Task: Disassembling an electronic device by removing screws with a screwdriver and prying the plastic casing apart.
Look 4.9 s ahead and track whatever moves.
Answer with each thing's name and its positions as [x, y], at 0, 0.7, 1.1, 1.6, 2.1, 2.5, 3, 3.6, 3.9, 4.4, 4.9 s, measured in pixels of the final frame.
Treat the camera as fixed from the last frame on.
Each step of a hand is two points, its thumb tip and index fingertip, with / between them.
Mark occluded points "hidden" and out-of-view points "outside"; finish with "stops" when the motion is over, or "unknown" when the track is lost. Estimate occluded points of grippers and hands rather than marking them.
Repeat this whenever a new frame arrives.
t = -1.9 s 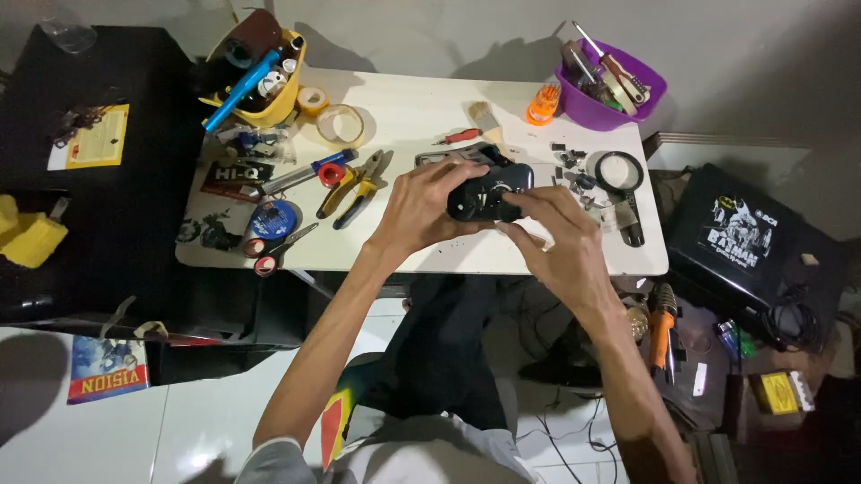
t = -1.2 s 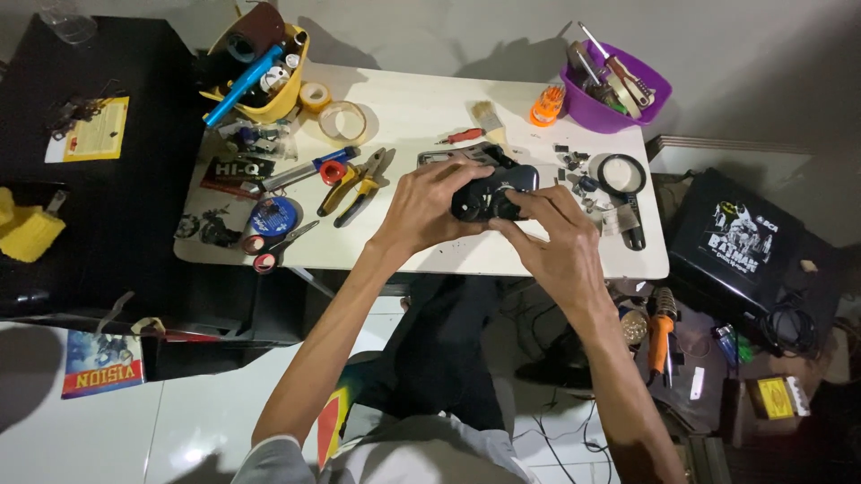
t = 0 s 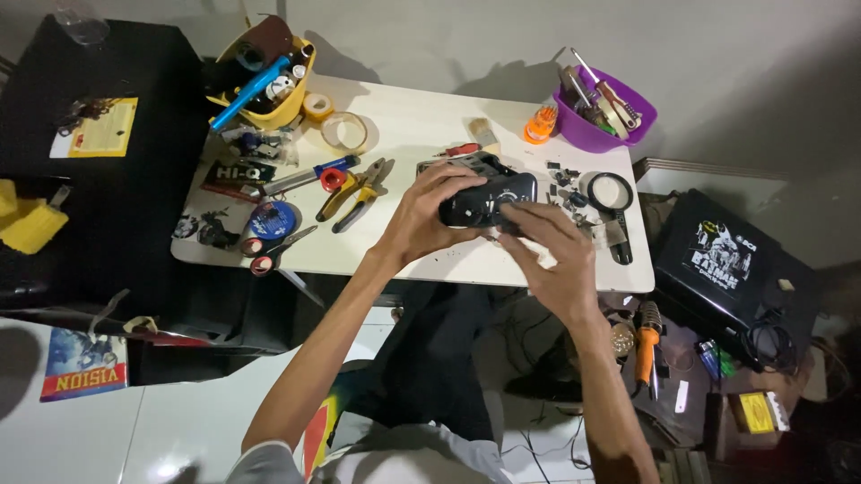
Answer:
black portable radio: [480, 192] [479, 186] [498, 190] [507, 192] [501, 192] [496, 194] [493, 194] [492, 191] [494, 192] [497, 192] [501, 194]
round black knob: [510, 221] [462, 215] [485, 220] [484, 218] [480, 223] [479, 223] [479, 224] [482, 227] stops
round black knob: hidden hidden [594, 260] [594, 260] [561, 239] [532, 231] [528, 227] [521, 225] [523, 226] [552, 244] [525, 233]
left hand: [484, 230]/[487, 179] [486, 234]/[486, 182] [494, 231]/[501, 183] [506, 226]/[505, 182] [500, 234]/[502, 188] [497, 232]/[501, 186] [499, 236]/[499, 187] [497, 237]/[502, 189] [500, 237]/[503, 189] [499, 238]/[502, 191] [506, 235]/[504, 197]
right hand: [502, 234]/[507, 206] [473, 227]/[472, 216] [470, 233]/[487, 203] [586, 260]/[614, 255] [553, 245]/[569, 221] [525, 240]/[539, 216] [525, 235]/[538, 205] [507, 232]/[526, 214] [510, 231]/[534, 215] [552, 257]/[563, 234] [516, 240]/[535, 220]

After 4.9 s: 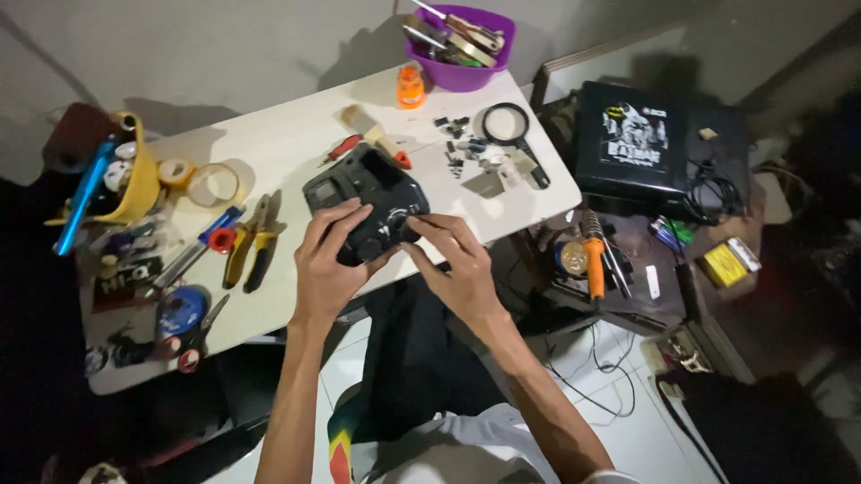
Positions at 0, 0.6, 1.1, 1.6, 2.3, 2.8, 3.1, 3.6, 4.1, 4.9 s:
round black knob: [408, 231] [413, 220] [412, 222] [406, 221] [403, 222] [400, 216] [438, 214] [436, 239] [442, 246] [430, 245]
right hand: [404, 241]/[409, 217] [410, 227]/[418, 204] [401, 232]/[414, 207] [404, 230]/[409, 206] [391, 232]/[411, 209] [396, 228]/[404, 198] [446, 230]/[444, 196] [449, 244]/[431, 217] [410, 230]/[403, 222] [419, 248]/[419, 188]

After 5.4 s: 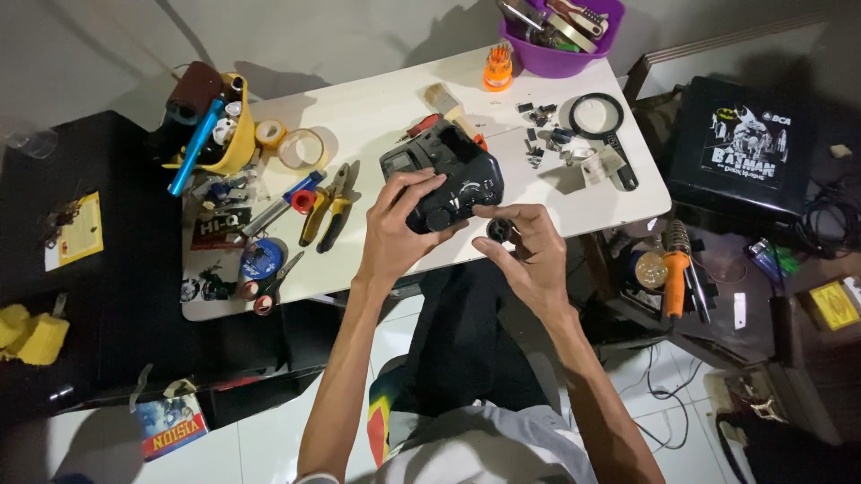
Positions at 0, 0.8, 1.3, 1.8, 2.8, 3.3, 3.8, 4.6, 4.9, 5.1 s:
round black knob: [437, 219] [435, 223] [437, 223] [464, 240] hidden hidden hidden [461, 244] stops
round black knob: [499, 230] [498, 242] [496, 238] [504, 244] [520, 254] [529, 255] [522, 247] [522, 236] stops
left hand: [463, 218]/[446, 175] [463, 220]/[442, 179] [459, 223]/[442, 181] [477, 226]/[468, 194] [470, 231]/[483, 211] [474, 228]/[482, 209] [482, 238]/[472, 208] [474, 232]/[467, 202] [472, 230]/[466, 199] [480, 229]/[465, 193]
right hand: [476, 240]/[498, 212] [492, 254]/[504, 223] [492, 248]/[499, 226] [521, 233]/[509, 238] [506, 232]/[508, 234] [507, 240]/[508, 238] [524, 254]/[511, 236] [517, 252]/[526, 219] [518, 257]/[529, 222] [514, 241]/[507, 248]

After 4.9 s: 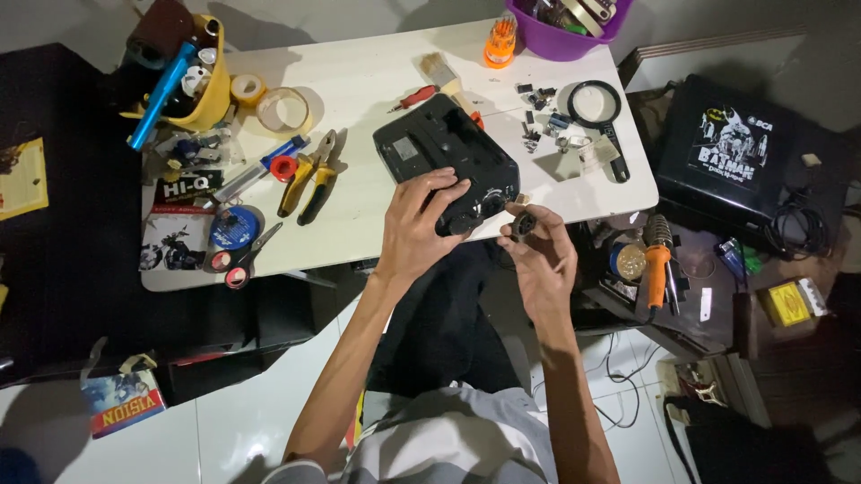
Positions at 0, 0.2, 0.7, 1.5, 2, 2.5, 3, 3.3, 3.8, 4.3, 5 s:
black portable radio: [447, 160] [447, 157] [438, 166] [438, 158] [437, 156] [433, 159] [428, 161] stops
round black knob: [459, 225] [461, 221] [455, 218] [446, 213] [443, 213] [439, 208] [433, 207] stops
round black knob: [523, 223] [522, 223] [520, 224] [515, 224] [505, 213] [500, 198] [472, 191] [472, 189] [471, 187] [475, 188] [467, 195]
left hand: [470, 213]/[470, 180] [480, 212]/[469, 173] [465, 225]/[455, 178] [472, 212]/[454, 171] [468, 207]/[453, 168] [460, 205]/[447, 166] [456, 211]/[443, 165] stops
right hand: [516, 243]/[530, 209] [513, 227]/[505, 234] [453, 229]/[451, 208] [536, 228]/[522, 242] [516, 225]/[514, 231] [506, 207]/[504, 183] [491, 205]/[471, 195] [502, 201]/[465, 192] [514, 190]/[456, 192] [489, 210]/[466, 192] [463, 210]/[470, 187]

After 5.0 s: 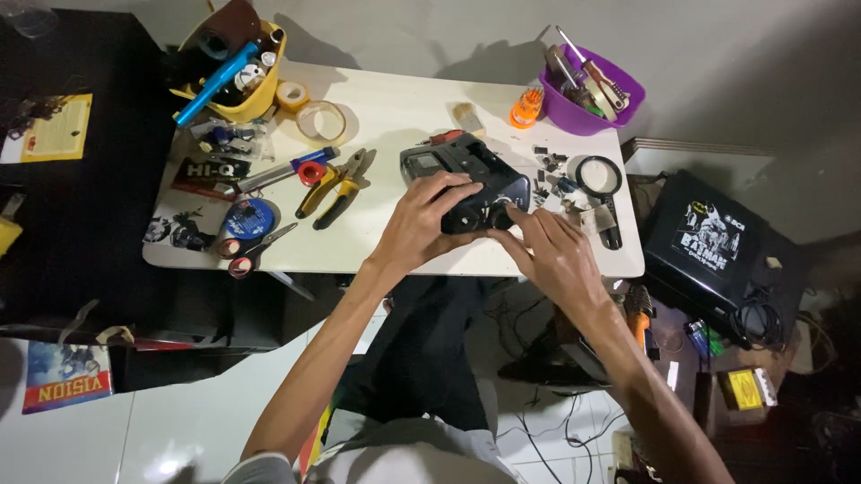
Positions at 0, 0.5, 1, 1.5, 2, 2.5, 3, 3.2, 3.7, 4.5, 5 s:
black portable radio: [465, 181] [464, 179] [464, 178] [464, 178] [492, 149] [467, 150] [460, 152] [460, 153] [460, 152] [468, 153] [458, 152]
round black knob: [464, 221] [463, 219] [464, 218] [469, 220] [474, 160] [458, 124] [452, 118] [454, 117] [450, 113] [456, 128] [449, 136]
round black knob: [502, 215] [502, 214] [502, 213] [504, 213] [503, 169] [503, 115] [493, 110] [495, 110] [489, 109] [495, 119] hidden
left hand: [482, 229]/[481, 185] [479, 227]/[479, 184] [479, 224]/[480, 185] [488, 226]/[487, 184] [503, 186]/[489, 130] [488, 153]/[481, 94] [486, 145]/[476, 87] [485, 145]/[477, 89] [477, 140]/[473, 84] [480, 162]/[466, 103] [481, 166]/[461, 107]
right hand: [495, 228]/[507, 208] [484, 224]/[519, 220] [478, 223]/[518, 227] [487, 213]/[520, 233] [494, 130]/[545, 144] [497, 117]/[490, 96] [499, 116]/[485, 92] [494, 116]/[489, 97] [508, 107]/[507, 83] [505, 115]/[508, 85] [469, 139]/[448, 120]

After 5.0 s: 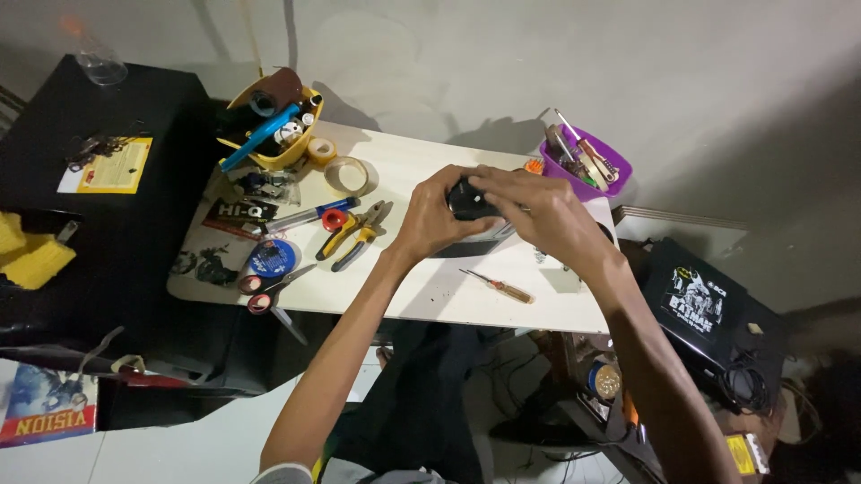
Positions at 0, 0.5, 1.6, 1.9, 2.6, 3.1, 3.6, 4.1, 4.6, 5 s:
black portable radio: [479, 212] [476, 214] [479, 215] [477, 216] [479, 216] [485, 217] [488, 221] [494, 220] stops
round black knob: hidden hidden hidden hidden hidden [509, 195] [513, 201] [517, 201] [520, 201] [524, 204]
left hand: [497, 226]/[481, 176] [496, 222]/[481, 179] [497, 227]/[481, 179] [498, 228]/[481, 180] [496, 231]/[479, 180] [496, 229]/[487, 179] [499, 228]/[495, 179] [506, 232]/[501, 179] stops
right hand: [492, 202]/[476, 186] [480, 211]/[478, 196] [488, 211]/[480, 192] [484, 209]/[483, 194] [478, 217]/[475, 189] [503, 212]/[500, 182] [509, 216]/[514, 193] [513, 213]/[524, 188] stops

